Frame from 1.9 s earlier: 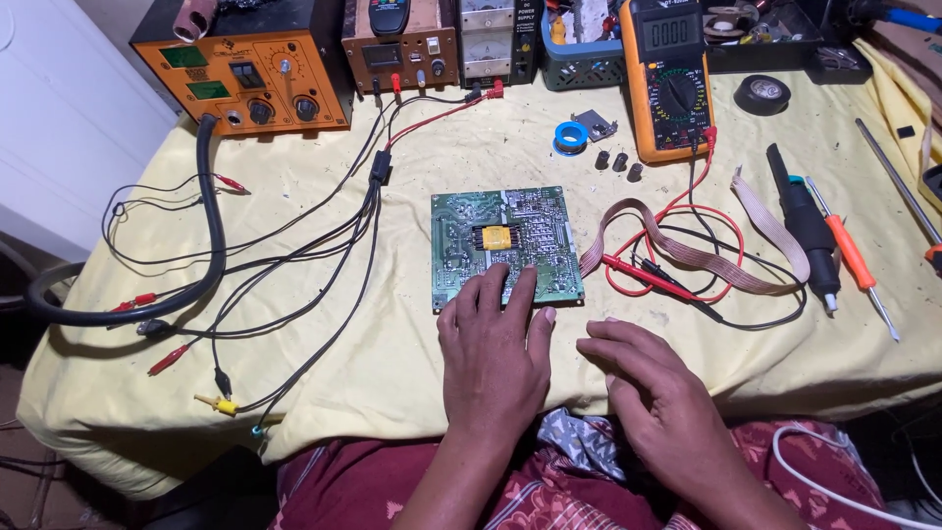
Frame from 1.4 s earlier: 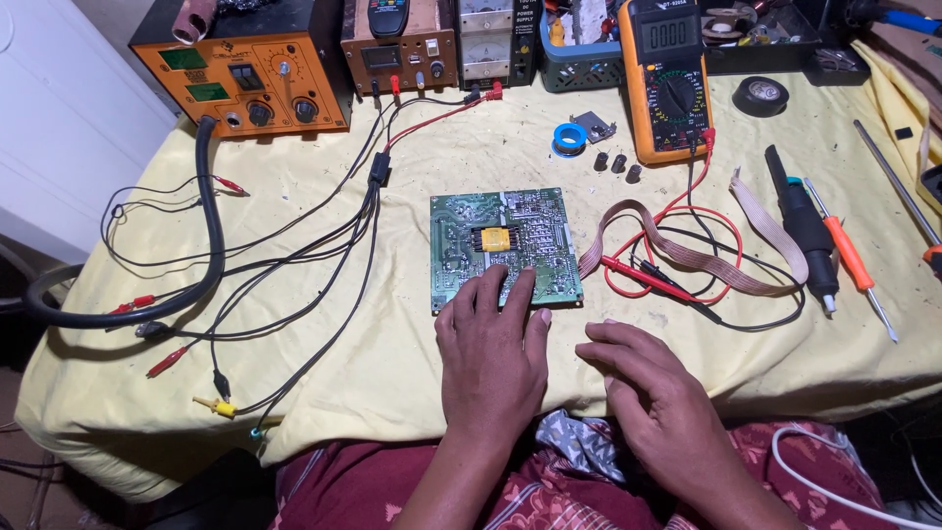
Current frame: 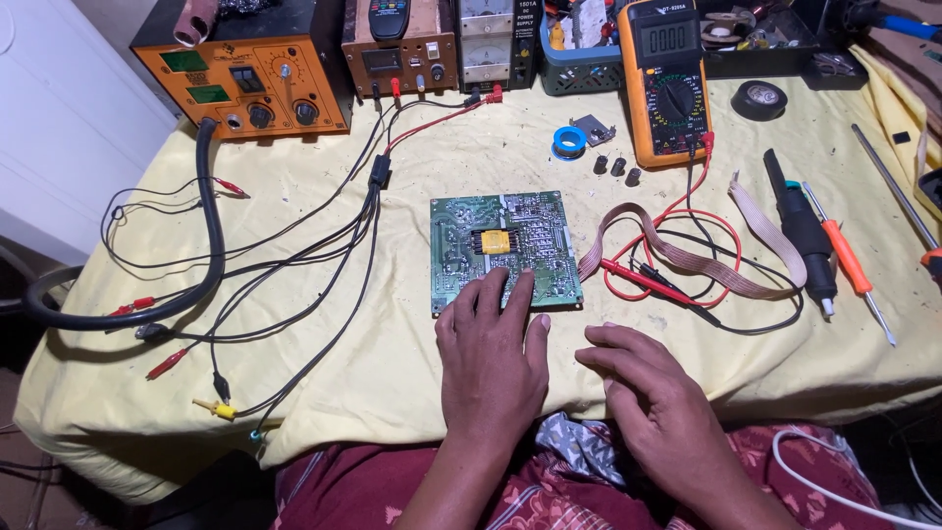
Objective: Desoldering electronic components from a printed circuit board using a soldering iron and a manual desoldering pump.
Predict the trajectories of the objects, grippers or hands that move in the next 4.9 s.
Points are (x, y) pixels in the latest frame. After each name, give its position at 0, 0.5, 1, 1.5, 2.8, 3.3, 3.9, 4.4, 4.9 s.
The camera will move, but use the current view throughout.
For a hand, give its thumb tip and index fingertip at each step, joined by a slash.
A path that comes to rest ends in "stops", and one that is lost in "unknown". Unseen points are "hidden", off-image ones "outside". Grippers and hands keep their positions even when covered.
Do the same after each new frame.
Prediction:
blue-handled soldering iron: (886, 22) (886, 22) (886, 22) (886, 22) (886, 22) (892, 35) (898, 49) (931, 57) outside
left hand: (542, 320)/(530, 275) (545, 319)/(533, 273) (544, 320)/(533, 273) (544, 319)/(533, 270) (546, 317)/(529, 282) (548, 316)/(529, 280) (545, 322)/(529, 286) (541, 311)/(534, 268) (536, 292)/(538, 266)
right hand: (614, 384)/(579, 359) (614, 382)/(580, 359) (613, 382)/(578, 359) (619, 366)/(583, 348) (906, 37)/(863, 67) unknown

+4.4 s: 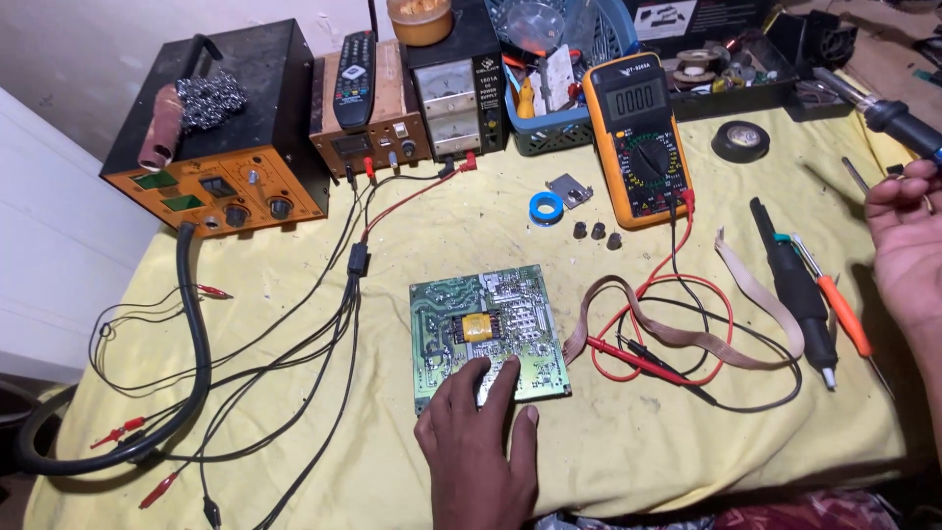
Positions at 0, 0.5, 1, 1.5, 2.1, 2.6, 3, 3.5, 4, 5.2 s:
black and teal desoldering pump: (793, 286) (793, 286) (789, 274) (798, 263) (657, 294) (528, 340) (391, 307) (392, 300) (400, 296) (406, 296)
blue-handled soldering iron: (907, 130) outside (847, 269) (838, 287) (708, 468) (603, 524) (640, 449) (616, 417) (612, 413) (575, 412)
left hand: (528, 412)/(518, 365) (520, 396)/(520, 364) (512, 397)/(517, 366) (513, 402)/(517, 371) (509, 394)/(515, 363) (514, 367)/(522, 354) (384, 312)/(387, 320) (399, 312)/(388, 301) (412, 311)/(396, 295) (416, 310)/(399, 292)
right hand: outside/(940, 175) outside (801, 280)/(819, 247) (800, 298)/(821, 255) (650, 360)/(698, 330) (607, 409)/(620, 328) (629, 353)/(618, 332) (594, 358)/(590, 338) (591, 359)/(586, 338) (573, 355)/(568, 350)

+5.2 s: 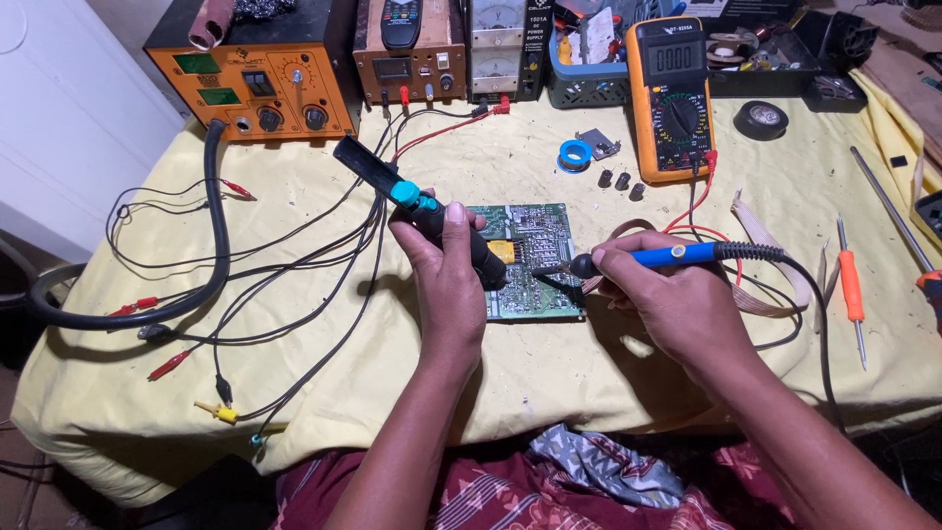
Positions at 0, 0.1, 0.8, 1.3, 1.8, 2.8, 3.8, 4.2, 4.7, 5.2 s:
blue-handled soldering iron: (630, 261) (629, 261) (623, 258) (627, 256) (631, 257) (639, 284) (641, 278) (640, 274) (631, 263) (631, 259)

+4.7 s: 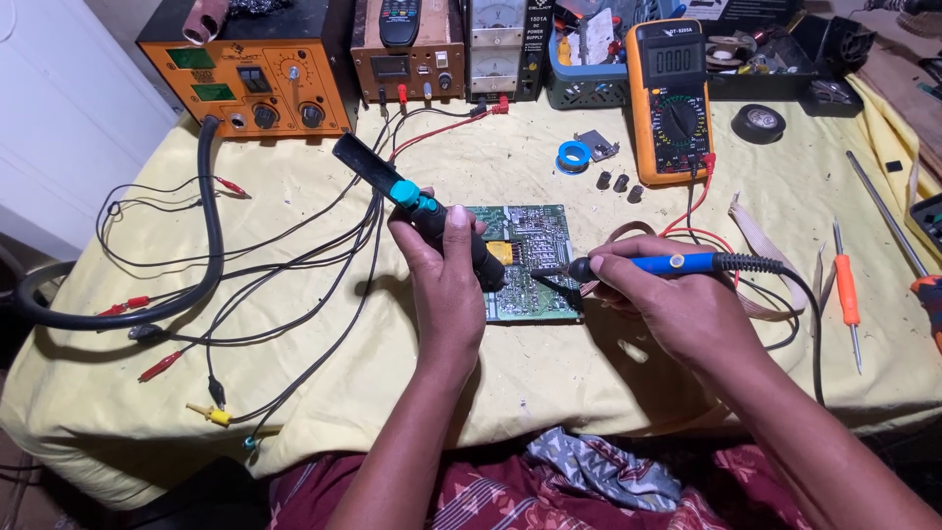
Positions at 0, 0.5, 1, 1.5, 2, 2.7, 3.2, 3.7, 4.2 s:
black and teal desoldering pump: (428, 219) (429, 217) (429, 217) (425, 208) (422, 200) (436, 191) (430, 197) (446, 202) (457, 203)
left hand: (460, 209)/(435, 198) (459, 208)/(432, 195) (459, 208)/(432, 194) (429, 190)/(435, 189) (418, 171)/(425, 173) (431, 171)/(425, 167) (427, 182)/(415, 178) (448, 188)/(433, 183) (464, 190)/(449, 184)

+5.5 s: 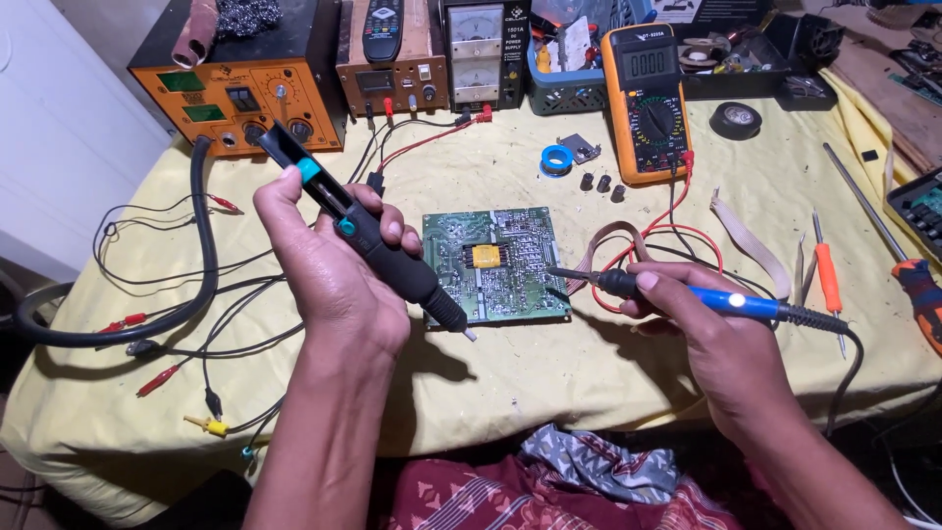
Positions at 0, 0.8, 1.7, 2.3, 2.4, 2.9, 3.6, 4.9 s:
black and teal desoldering pump: (375, 240) (392, 226) (371, 224) (386, 233) (389, 235) (388, 239) (385, 242) (380, 244)
blue-handled soldering iron: (676, 293) (649, 291) (631, 293) (629, 291) (629, 291) (618, 281) (612, 273) (609, 269)
left hand: (291, 172)/(368, 201) (368, 163)/(377, 176) (329, 175)/(376, 193) (391, 201)/(384, 207) (397, 205)/(389, 208) (408, 217)/(391, 216) (405, 222)/(387, 220) (398, 221)/(380, 218)
right hand: (645, 276)/(630, 272) (616, 276)/(603, 275) (598, 283)/(587, 284) (597, 282)/(586, 282) (597, 282)/(586, 283) (584, 278)/(576, 280) (579, 272)/(570, 275) (578, 272)/(565, 274)

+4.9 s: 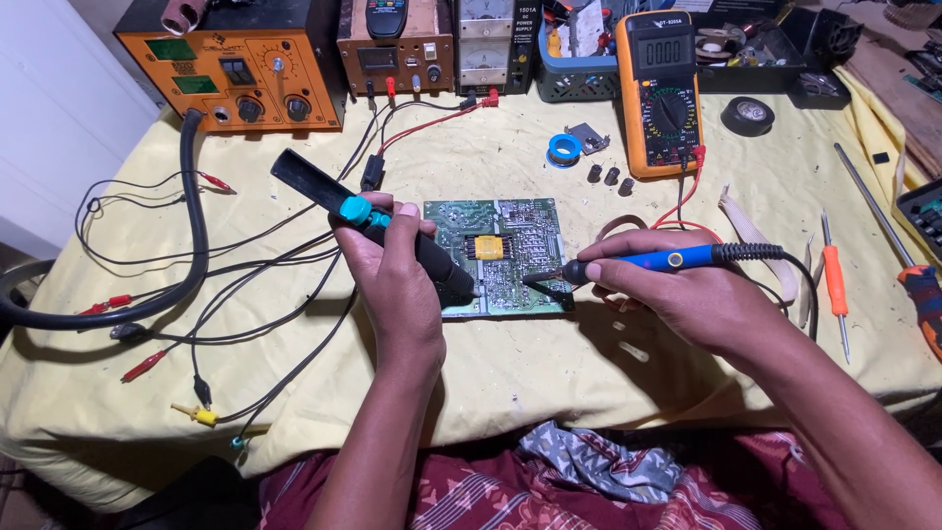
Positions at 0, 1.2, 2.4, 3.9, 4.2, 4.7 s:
black and teal desoldering pump: (384, 231) (418, 222) (465, 217) (425, 238) (415, 254) (396, 263)
blue-handled soldering iron: (623, 265) (625, 266) (627, 270) (667, 277) (660, 275) (653, 278)
left hand: (404, 207)/(385, 204) (412, 198)/(416, 198) (477, 193)/(471, 193) (400, 162)/(398, 167) (349, 151)/(417, 202) (365, 221)/(391, 206)
right hand: (590, 268)/(575, 269) (592, 270)/(578, 268) (593, 275)/(582, 263) (634, 265)/(621, 258) (623, 264)/(611, 257) (617, 269)/(604, 262)

